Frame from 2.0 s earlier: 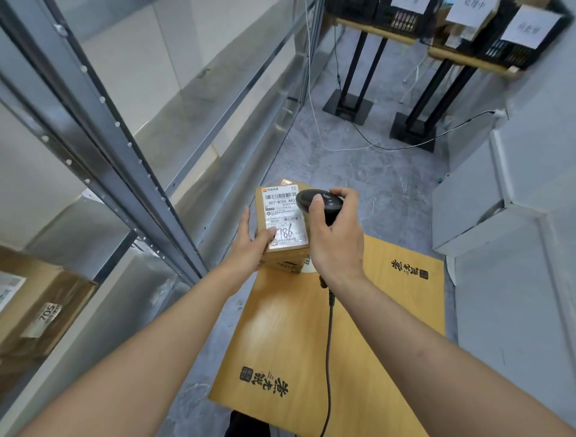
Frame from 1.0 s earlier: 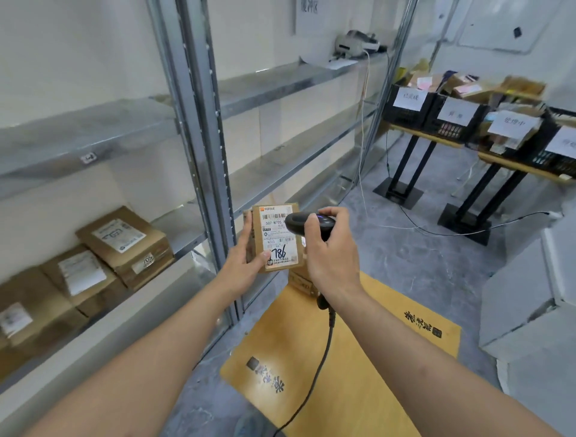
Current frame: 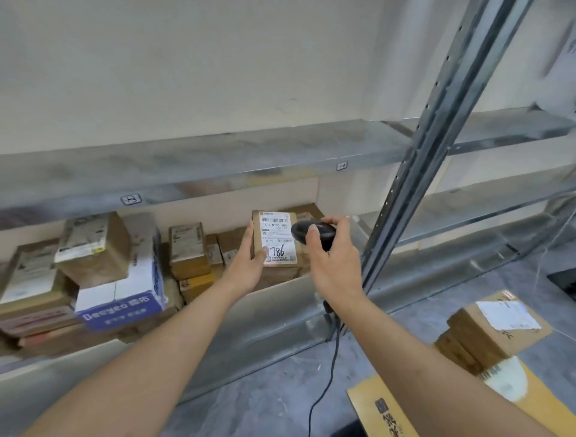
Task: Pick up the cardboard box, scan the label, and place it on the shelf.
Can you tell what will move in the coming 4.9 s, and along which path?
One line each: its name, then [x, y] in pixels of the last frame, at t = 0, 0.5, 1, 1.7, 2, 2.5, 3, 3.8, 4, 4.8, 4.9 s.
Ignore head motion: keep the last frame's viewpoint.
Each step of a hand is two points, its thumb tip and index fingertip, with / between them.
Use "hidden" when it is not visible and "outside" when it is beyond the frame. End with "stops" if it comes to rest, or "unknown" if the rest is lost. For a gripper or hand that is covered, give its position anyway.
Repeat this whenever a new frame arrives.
black corded barcode scanner: [314, 234] [290, 221] [288, 215] [309, 217] [355, 232] [513, 303] outside [567, 353] [566, 359] [553, 342] [552, 341]
small cardboard box marked 1786: [276, 241] [246, 243] [229, 241] [220, 242] stops
cardboard box with leaf print and red sticker: [500, 326] [500, 326] [500, 326] [500, 326] [500, 326] [500, 326] [500, 326] [512, 317] [511, 318] [491, 331] [490, 331]
left hand: [265, 248]/[251, 220] [230, 235]/[213, 221] [253, 244]/[250, 223] [275, 239]/[270, 219] [327, 245]/[322, 224] [462, 302]/[455, 270] [544, 347]/[526, 315] [520, 358]/[514, 313] [517, 357]/[513, 311] [486, 328]/[464, 304] [480, 334]/[465, 308]
right hand: [314, 226]/[321, 222] [287, 214]/[294, 212] [286, 208]/[292, 208] [305, 210]/[312, 209] [356, 223]/[363, 224] [522, 292]/[524, 295] outside outside [575, 354]/outside [560, 337]/[564, 344] [559, 336]/[564, 343]

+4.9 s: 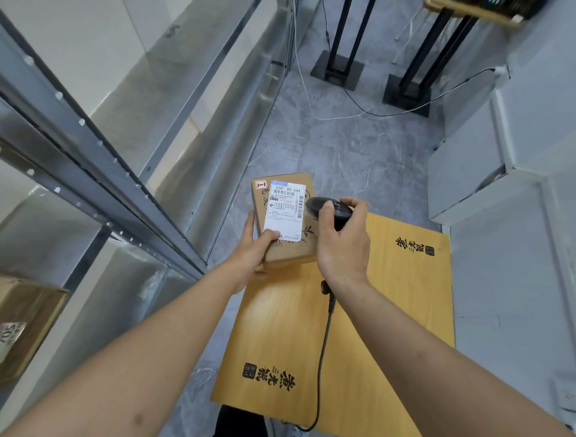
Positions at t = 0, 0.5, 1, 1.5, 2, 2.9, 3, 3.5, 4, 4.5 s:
black corded barcode scanner: [329, 211] [324, 203] [351, 263] outside outside outside outside outside outside outside
cardboard box with leaf print and red sticker: [286, 219] [279, 213] [253, 231] [145, 296] outside outside outside outside outside outside
left hand: [279, 234]/[255, 210] [269, 236]/[233, 191] [260, 290]/[188, 235] [148, 427]/outside outside outside outside outside outside outside
right hand: [332, 204]/[339, 203] [327, 192]/[335, 194] [363, 248]/[361, 241] outside unknown

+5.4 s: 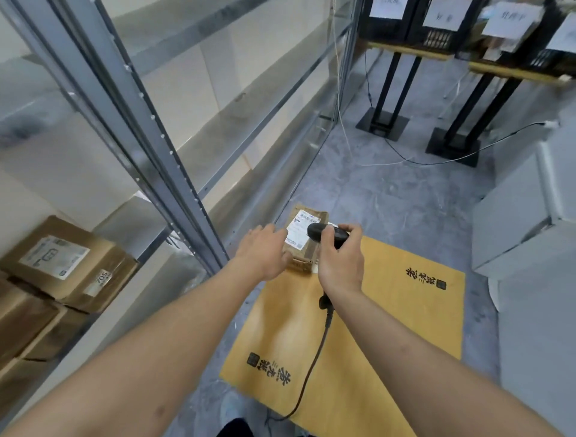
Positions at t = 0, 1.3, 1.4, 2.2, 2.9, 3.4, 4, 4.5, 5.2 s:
black corded barcode scanner: [328, 234] [321, 239] [319, 240] [301, 226] [288, 235] [227, 249] [65, 254] [51, 225] [71, 212]
worn taped cardboard box: [302, 237] [293, 250] [293, 253] [280, 232] [256, 239] [197, 248] [90, 256] [42, 235] [38, 237]
left hand: [289, 250]/[280, 242] [305, 258]/[282, 229] [292, 252]/[275, 229] [272, 239]/[259, 206] [247, 256]/[218, 211] [185, 274]/[135, 230] [63, 279]/outside [6, 240]/outside [55, 236]/[31, 223]
right hand: [334, 227]/[338, 229] [321, 233]/[329, 235] [320, 234]/[327, 236] [303, 220]/[308, 222] [293, 224]/[299, 225] [222, 236]/[236, 232] [55, 247]/[76, 240] [40, 216]/[59, 207] [65, 206]/[77, 200]

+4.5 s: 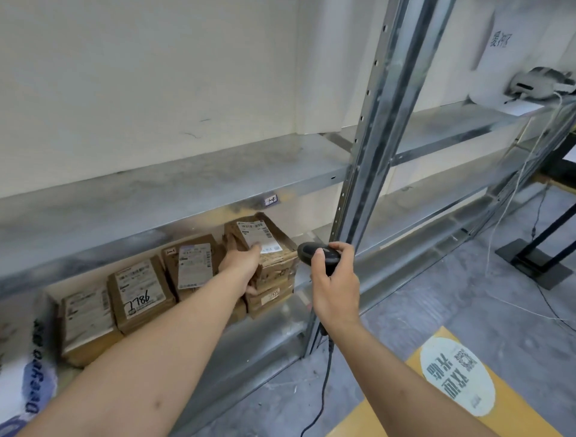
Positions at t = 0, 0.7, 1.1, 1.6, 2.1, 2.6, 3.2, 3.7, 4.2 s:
black corded barcode scanner: [320, 257] [316, 247] [311, 253] [255, 313] outside [212, 425] [210, 375] [205, 353] [200, 347]
left hand: [259, 243]/[239, 247] [278, 252]/[264, 234] [270, 259]/[257, 245] [222, 321]/[209, 305] outside outside/[173, 430] [191, 396]/[182, 383] [190, 368]/[182, 356] [186, 364]/[179, 354]
right hand: [321, 249]/[327, 246] [317, 242]/[322, 240] [311, 248]/[317, 245] [253, 304]/[264, 298] outside/[196, 434] [200, 431]/[220, 406] [202, 378]/[217, 365] [196, 355]/[210, 347] [189, 345]/[204, 338]

